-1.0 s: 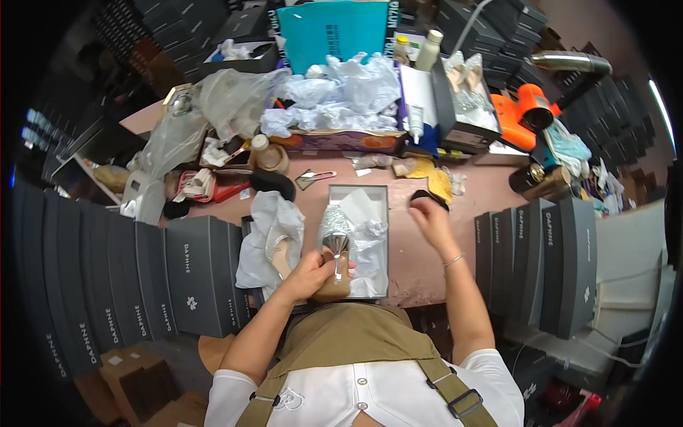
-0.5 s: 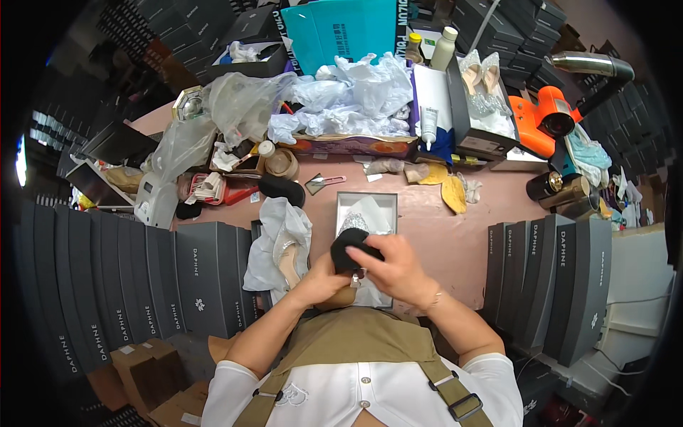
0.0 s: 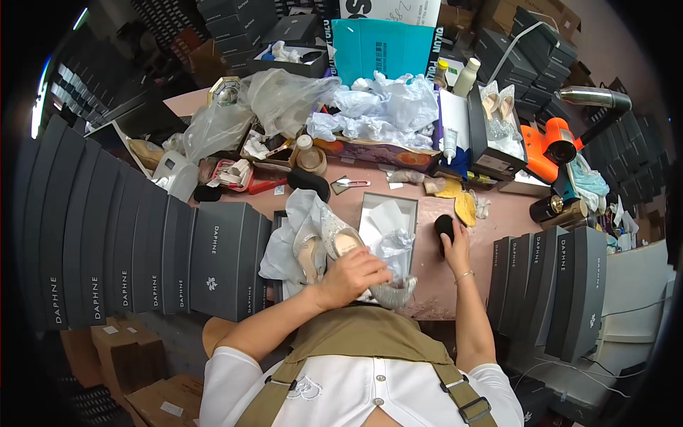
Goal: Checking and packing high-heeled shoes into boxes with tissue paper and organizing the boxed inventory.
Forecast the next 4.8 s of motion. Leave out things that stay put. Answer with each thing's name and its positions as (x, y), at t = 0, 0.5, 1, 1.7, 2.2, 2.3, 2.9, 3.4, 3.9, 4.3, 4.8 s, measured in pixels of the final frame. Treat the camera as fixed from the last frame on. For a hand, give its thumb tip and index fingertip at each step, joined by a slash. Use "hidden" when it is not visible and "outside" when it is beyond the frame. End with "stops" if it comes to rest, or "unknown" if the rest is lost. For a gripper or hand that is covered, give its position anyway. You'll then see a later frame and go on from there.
silver rhinestone high-heeled shoe: (355, 259) (385, 275) (385, 281) (370, 258) (373, 256) (372, 257) (393, 252) (392, 263) (396, 270) stops
silver rhinestone high-heeled shoe: (307, 254) (307, 254) (307, 254) (307, 254) (307, 254) (307, 254) (309, 261) (323, 264) (343, 266) stops
left hand: (373, 281)/(385, 275) (354, 283)/(346, 255) (365, 276)/(358, 248) (368, 270)/(375, 271) (371, 266)/(376, 270) (370, 266)/(375, 270) (303, 265)/(292, 262) (320, 266)/(320, 254) (337, 272)/(339, 261) stops
right hand: (443, 235)/(452, 219) (384, 261)/(379, 242) (379, 266)/(377, 245) (395, 247)/(401, 239) (393, 249)/(399, 237) (395, 247)/(401, 231) (392, 242)/(388, 236) (391, 254)/(388, 245) (396, 260)/(393, 255) (395, 257)/(392, 249) (400, 264)/(397, 252)

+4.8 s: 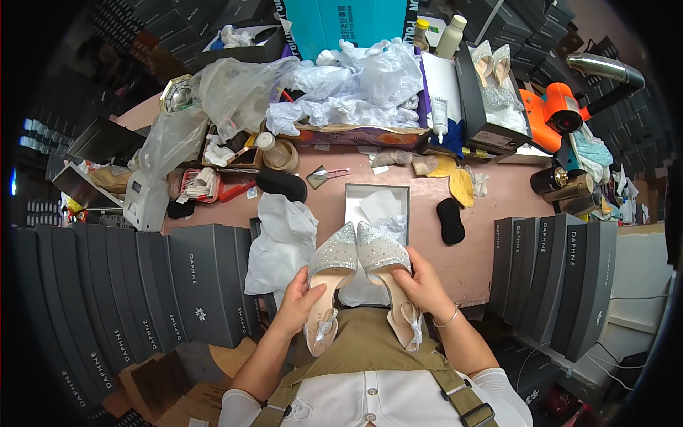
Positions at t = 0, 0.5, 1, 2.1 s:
silver rhinestone high-heeled shoe: (388, 280) (368, 262) (331, 311) (337, 335)
silver rhinestone high-heeled shoe: (328, 283) (306, 281) (306, 314) hidden
white glue tube: (440, 117) (440, 117) (440, 117) (413, 245)
left hand: (324, 286)/(322, 266) (296, 255)/(283, 226) (349, 259)/(358, 263) (350, 267)/(365, 277)
right hand: (395, 271)/(392, 256) (371, 253)/(373, 236) (430, 164)/(432, 156) (393, 267)/(392, 235)

